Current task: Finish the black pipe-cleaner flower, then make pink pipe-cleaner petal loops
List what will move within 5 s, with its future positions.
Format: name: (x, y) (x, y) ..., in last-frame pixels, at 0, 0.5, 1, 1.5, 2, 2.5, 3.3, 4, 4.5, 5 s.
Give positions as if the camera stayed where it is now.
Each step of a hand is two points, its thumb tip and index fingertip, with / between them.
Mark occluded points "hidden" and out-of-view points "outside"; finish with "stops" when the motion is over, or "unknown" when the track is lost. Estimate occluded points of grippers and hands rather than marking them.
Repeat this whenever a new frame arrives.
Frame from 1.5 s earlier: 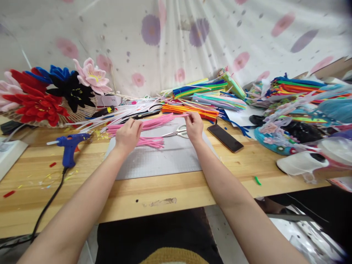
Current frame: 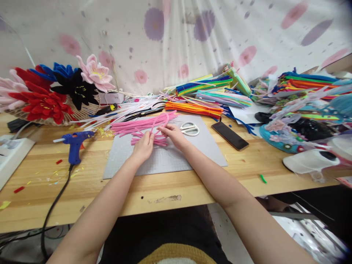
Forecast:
white-handled scissors: (188, 129) (188, 129) (188, 129) (185, 130) (190, 130) (189, 114) (178, 129) (179, 126) (192, 116) (186, 125)
pink pipe cleaner: (163, 115) (166, 128) (156, 127) (149, 131) (153, 128) (156, 129) (159, 133) (160, 131) (156, 130) (163, 134)
left hand: (153, 135)/(154, 138) (155, 141)/(154, 142) (142, 137)/(143, 138) (135, 134)/(136, 135) (130, 131)/(132, 134) (138, 135)/(139, 136) (147, 136)/(148, 137) (147, 136)/(149, 137) (137, 132)/(139, 132) (155, 146)/(157, 130)
right hand: (159, 127)/(160, 131) (170, 123)/(173, 126) (182, 121)/(182, 122) (192, 132)/(189, 129) (197, 130)/(193, 125) (186, 116)/(183, 121) (180, 117)/(167, 136) (183, 113)/(173, 131) (185, 114)/(181, 121) (181, 131)/(184, 123)

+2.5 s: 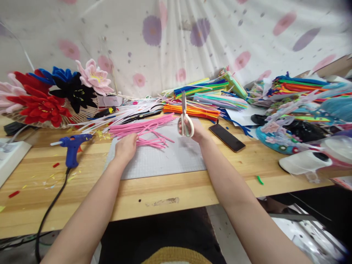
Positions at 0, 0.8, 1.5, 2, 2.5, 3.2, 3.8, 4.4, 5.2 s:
white-handled scissors: (185, 117) (175, 132) (175, 129) (187, 119) (182, 127) (182, 130) (184, 133) (189, 136) (195, 135)
pink pipe cleaner: (154, 132) (157, 135) (158, 134) (154, 132) (162, 136) hidden hidden hidden hidden
bunch of short pink pipe cleaner pieces: (150, 143) (150, 143) (150, 143) (150, 143) (156, 144) (150, 144) (135, 151) stops
left hand: (136, 138)/(137, 139) (145, 138)/(147, 140) (145, 139)/(148, 140) (135, 135)/(138, 134) (153, 149)/(155, 133) (154, 149)/(154, 138) (139, 127)/(142, 127) (144, 120)/(143, 118) unknown
right hand: (184, 119)/(181, 124) (178, 120)/(165, 139) (181, 116)/(171, 133) (183, 116)/(179, 123) (180, 133)/(182, 126) (180, 137)/(180, 127) (185, 140)/(182, 131) (193, 139)/(188, 132) (173, 121)/(171, 122)

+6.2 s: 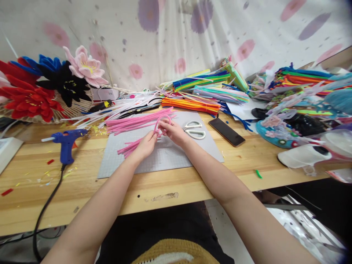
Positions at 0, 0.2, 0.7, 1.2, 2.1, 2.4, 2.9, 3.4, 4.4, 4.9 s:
pink pipe cleaner: (163, 119) (166, 124) (166, 126) (166, 125) (168, 124) (167, 123) (167, 125) (168, 124) (168, 127) (151, 124)
left hand: (158, 134)/(161, 135) (163, 137)/(165, 140) (166, 144)/(168, 144) (165, 143)/(167, 145) (169, 140)/(168, 142) (167, 138)/(169, 140) (165, 141)/(166, 142) (166, 140)/(168, 142) (162, 145)/(160, 143) (144, 139)/(143, 138)
right hand: (159, 123)/(160, 126) (169, 112)/(168, 120) (170, 116)/(167, 114) (169, 114)/(169, 118) (170, 107)/(168, 114) (169, 107)/(167, 115) (170, 109)/(169, 114) (171, 109)/(168, 109) (196, 101)/(193, 108) (194, 133)/(188, 127)

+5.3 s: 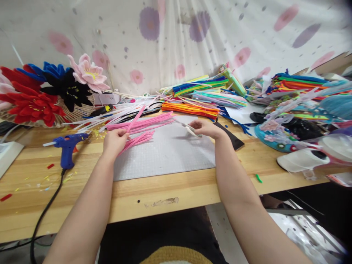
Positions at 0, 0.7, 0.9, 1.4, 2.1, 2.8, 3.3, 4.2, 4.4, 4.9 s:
white-handled scissors: (189, 129) (169, 129) (169, 128) (175, 123) (175, 123) (179, 124) (188, 117) (193, 114) (194, 114) (190, 128)
pink pipe cleaner: (136, 120) (142, 126) (150, 132) (159, 130) (160, 130) (144, 129) hidden hidden hidden hidden
bunch of short pink pipe cleaner pieces: (137, 141) (137, 141) (137, 141) (137, 141) (137, 141) (137, 141) (136, 139) (147, 137) stops
left hand: (129, 134)/(130, 133) (136, 139)/(136, 139) (144, 141)/(144, 142) (152, 143)/(152, 144) (151, 144)/(152, 144) (134, 138)/(136, 137) (127, 143)/(126, 134) (145, 131)/(144, 131) (141, 125)/(141, 126) (135, 123)/(135, 121)
right hand: (191, 134)/(188, 128) (175, 118)/(161, 136) (174, 119)/(161, 135) (178, 117)/(166, 126) (179, 116)/(168, 125) (181, 116)/(175, 128) (192, 110)/(184, 120) (192, 111)/(188, 116) (188, 115)/(191, 118) (190, 129)/(194, 121)

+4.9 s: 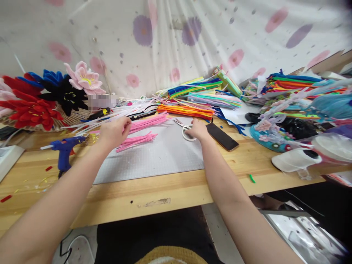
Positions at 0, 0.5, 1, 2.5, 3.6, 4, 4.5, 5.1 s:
white-handled scissors: (185, 129) (197, 131) (197, 131) (185, 128) (168, 124) (157, 134) (162, 130) (162, 129)
pink pipe cleaner: (146, 122) (155, 122) (152, 116) (148, 134) (139, 128) (143, 132) (152, 132) (150, 132)
left hand: (129, 126)/(129, 124) (138, 130)/(139, 132) (153, 138)/(157, 138) (139, 143)/(140, 146) (131, 140)/(132, 143) (136, 140)/(136, 142) (142, 143)/(146, 144) (141, 143)/(144, 144)
right hand: (185, 130)/(189, 123) (172, 118)/(172, 121) (157, 127)/(159, 130) (185, 128)/(186, 124) (177, 113)/(163, 127) (165, 121)/(151, 139) (171, 119)/(157, 131) (168, 119)/(160, 133)

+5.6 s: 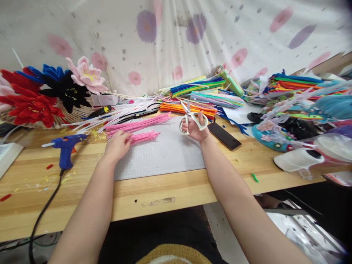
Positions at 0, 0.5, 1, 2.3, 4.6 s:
white-handled scissors: (191, 117) (188, 123) (186, 126) (192, 127) (192, 127)
left hand: (131, 138)/(132, 135) (132, 131)/(130, 130) (130, 129)/(132, 128) (142, 127)/(141, 126) (149, 135)/(153, 142)
right hand: (199, 109)/(183, 122) (185, 126)/(191, 126) (185, 128)/(191, 124) (163, 129)/(165, 133) (168, 124)/(170, 124)

